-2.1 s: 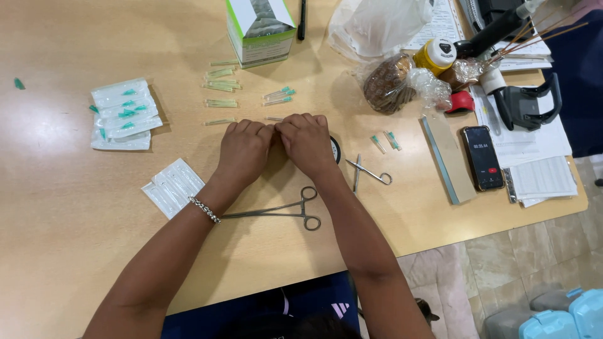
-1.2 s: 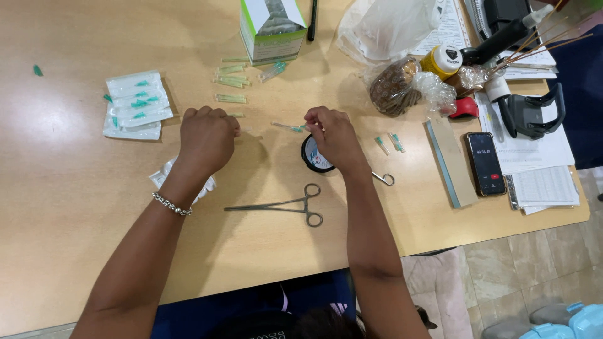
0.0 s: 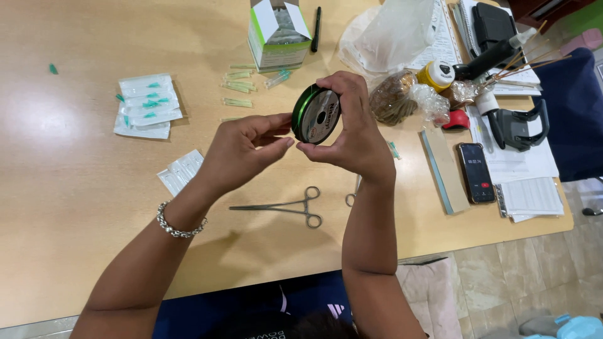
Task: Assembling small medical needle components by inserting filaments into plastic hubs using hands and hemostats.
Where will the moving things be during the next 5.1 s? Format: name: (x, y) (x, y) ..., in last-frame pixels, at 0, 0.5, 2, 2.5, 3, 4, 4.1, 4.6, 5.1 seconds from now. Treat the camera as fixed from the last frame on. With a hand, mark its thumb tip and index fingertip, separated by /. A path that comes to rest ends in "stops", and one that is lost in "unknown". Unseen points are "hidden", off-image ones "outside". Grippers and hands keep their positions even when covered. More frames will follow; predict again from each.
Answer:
black spool of green filament: (317, 114) (296, 106) (297, 181) (338, 182) (344, 171) (339, 132) stops
small steel scissors: (354, 191) (354, 191) (354, 191) (354, 191) (354, 191) (354, 191) (354, 191) (378, 175) (373, 178)
left hand: (290, 143)/(291, 117) (277, 124)/(280, 112) (15, 22)/outside unknown
right hand: (297, 145)/(321, 81) (285, 137)/(307, 79) (298, 182)/(288, 163) (333, 153)/(319, 158) (325, 149)/(323, 154) (335, 109)/(338, 112) (339, 113)/(345, 112) (367, 193)/(374, 182) (374, 199)/(378, 185)

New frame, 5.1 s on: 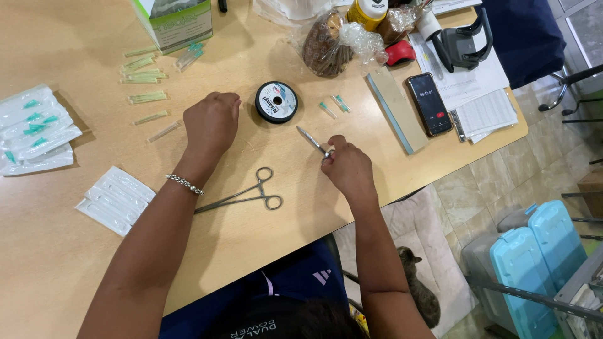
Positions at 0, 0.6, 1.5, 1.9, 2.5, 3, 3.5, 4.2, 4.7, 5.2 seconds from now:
small steel scissors: (317, 144) (266, 125) (309, 129) stops
uncapped needle with green hub: (211, 130) (211, 130) (211, 130) (203, 129) (188, 128) (175, 127) (136, 139) (129, 140) (164, 147) (163, 148)
left hand: (238, 100)/(233, 103) (233, 96)/(231, 97) (217, 104)/(218, 113) (216, 113)/(220, 120) (213, 132)/(216, 127) (168, 125)/(171, 117) (140, 138)/(141, 132) (135, 139)/(134, 133) (169, 150)/(163, 141) (171, 151)/(164, 142)
right hand: (331, 161)/(331, 145) (261, 121)/(265, 143) (297, 129)/(299, 121) (221, 116)/(220, 111) (299, 71)/(299, 65) (211, 117)/(212, 113) (182, 149)/(181, 145) (180, 156)/(176, 152) (186, 150)/(182, 147) (185, 153)/(181, 150)

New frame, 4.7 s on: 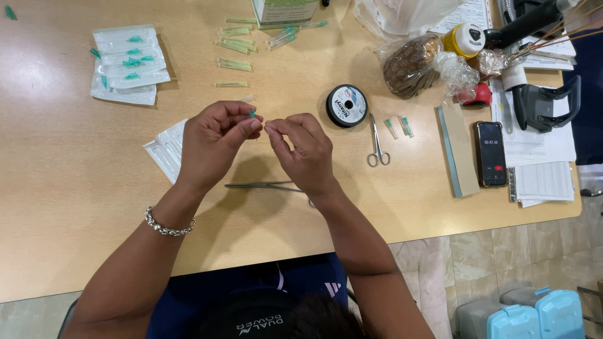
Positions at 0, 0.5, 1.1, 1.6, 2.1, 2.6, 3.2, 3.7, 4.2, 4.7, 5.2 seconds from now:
uncapped needle with green hub: (254, 117) (253, 118) (233, 105) (237, 107) (238, 109) (239, 110) (237, 108) (210, 94) (231, 104) (217, 96) (265, 129)
left hand: (254, 121)/(251, 111) (255, 122)/(252, 112) (234, 103)/(231, 97) (235, 107)/(235, 98) (238, 109)/(237, 99) (239, 109)/(239, 100) (235, 107)/(236, 94) (212, 93)/(208, 77) (231, 104)/(226, 86) (219, 96)/(211, 78) (263, 132)/(250, 99)
right hand: (270, 126)/(270, 122) (268, 128)/(267, 124) (272, 139)/(274, 140) (274, 139)/(276, 142) (272, 139)/(274, 141) (268, 137)/(272, 138) (261, 134)/(269, 117) (268, 135)/(278, 126) (261, 137)/(278, 127) (262, 137)/(275, 130) (268, 130)/(273, 116)

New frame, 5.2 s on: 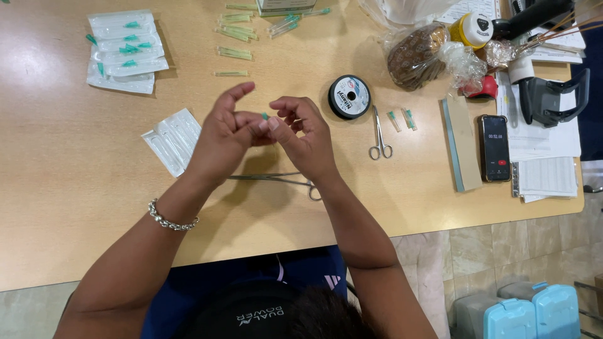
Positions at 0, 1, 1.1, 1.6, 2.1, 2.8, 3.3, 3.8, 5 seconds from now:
uncapped needle with green hub: (266, 119) (270, 124) (270, 129) (271, 138) (275, 131) stops
left hand: (264, 122)/(251, 88) (270, 125)/(271, 119) (273, 128)/(273, 122) (279, 137)/(280, 129) (276, 133)/(279, 127) (276, 130)/(278, 124) stops
right hand: (269, 120)/(274, 106) (293, 99)/(289, 89) (274, 114)/(271, 104) (274, 118)/(278, 108) (331, 80)/(329, 83) (268, 116)/(271, 111) (305, 92)/(301, 92) (274, 113)/(273, 108) (285, 103)/(281, 103)

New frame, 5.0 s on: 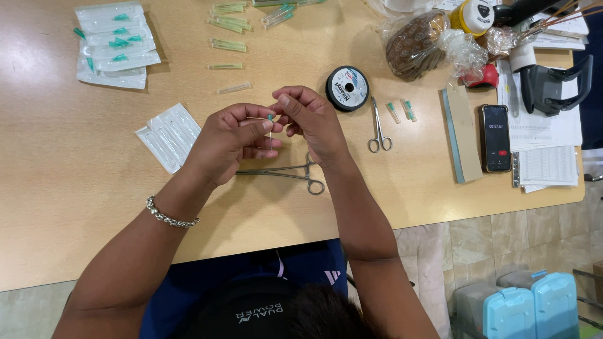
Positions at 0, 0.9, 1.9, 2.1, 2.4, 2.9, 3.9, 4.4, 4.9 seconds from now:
long steel hemostat: (277, 172) (274, 173) (240, 139) (234, 140) (240, 136) (241, 136) (242, 135) (246, 135) (262, 146)
uncapped needle with green hub: (270, 124) (236, 95) (202, 68) (211, 73) (226, 81) (227, 80) (230, 82) (232, 80) (213, 64)
left hand: (272, 124)/(272, 116) (226, 88)/(221, 84) (192, 70)/(181, 71) (200, 75)/(190, 76) (213, 83)/(205, 83) (215, 84)/(206, 83) (219, 82)/(220, 87) (221, 81)/(223, 85) (204, 68)/(209, 69)
right hand: (281, 96)/(276, 96) (317, 191)/(303, 158) (234, 192)/(237, 175) (226, 194)/(230, 174) (231, 187)/(241, 179) (231, 188)/(243, 183) (232, 186)/(248, 182) (239, 192)/(255, 185) (266, 202)/(283, 168)

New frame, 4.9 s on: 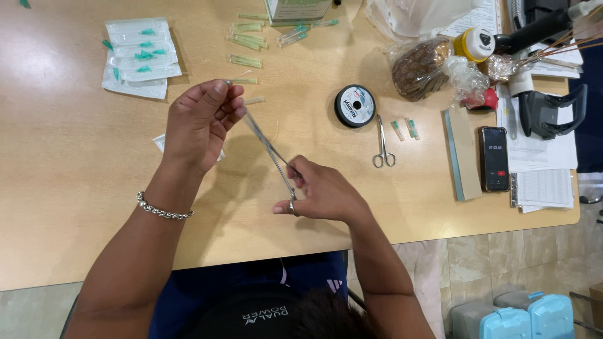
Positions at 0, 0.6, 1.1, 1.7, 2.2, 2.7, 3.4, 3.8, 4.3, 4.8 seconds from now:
long steel hemostat: (273, 158) (268, 191) (270, 190) stops
uncapped needle with green hub: (234, 80) (253, 91) (279, 114) (203, 71) (188, 69) (172, 66) stops
left hand: (225, 84)/(230, 85) (241, 94)/(245, 96) (268, 114)/(271, 119) (197, 72)/(200, 75) (105, 52)/(98, 39) (267, 124)/(267, 120) (265, 134)/(261, 134) (266, 132)/(258, 133) (269, 128)/(268, 128) (265, 122)/(263, 120)
right hand: (276, 212)/(292, 180) (304, 208)/(296, 180) (273, 124)/(276, 114) (396, 93)/(397, 91) (393, 92)/(403, 92) (277, 129)/(283, 127) (273, 128)/(282, 133) (276, 127)/(280, 118) (282, 144)/(279, 136) (315, 202)/(302, 174)

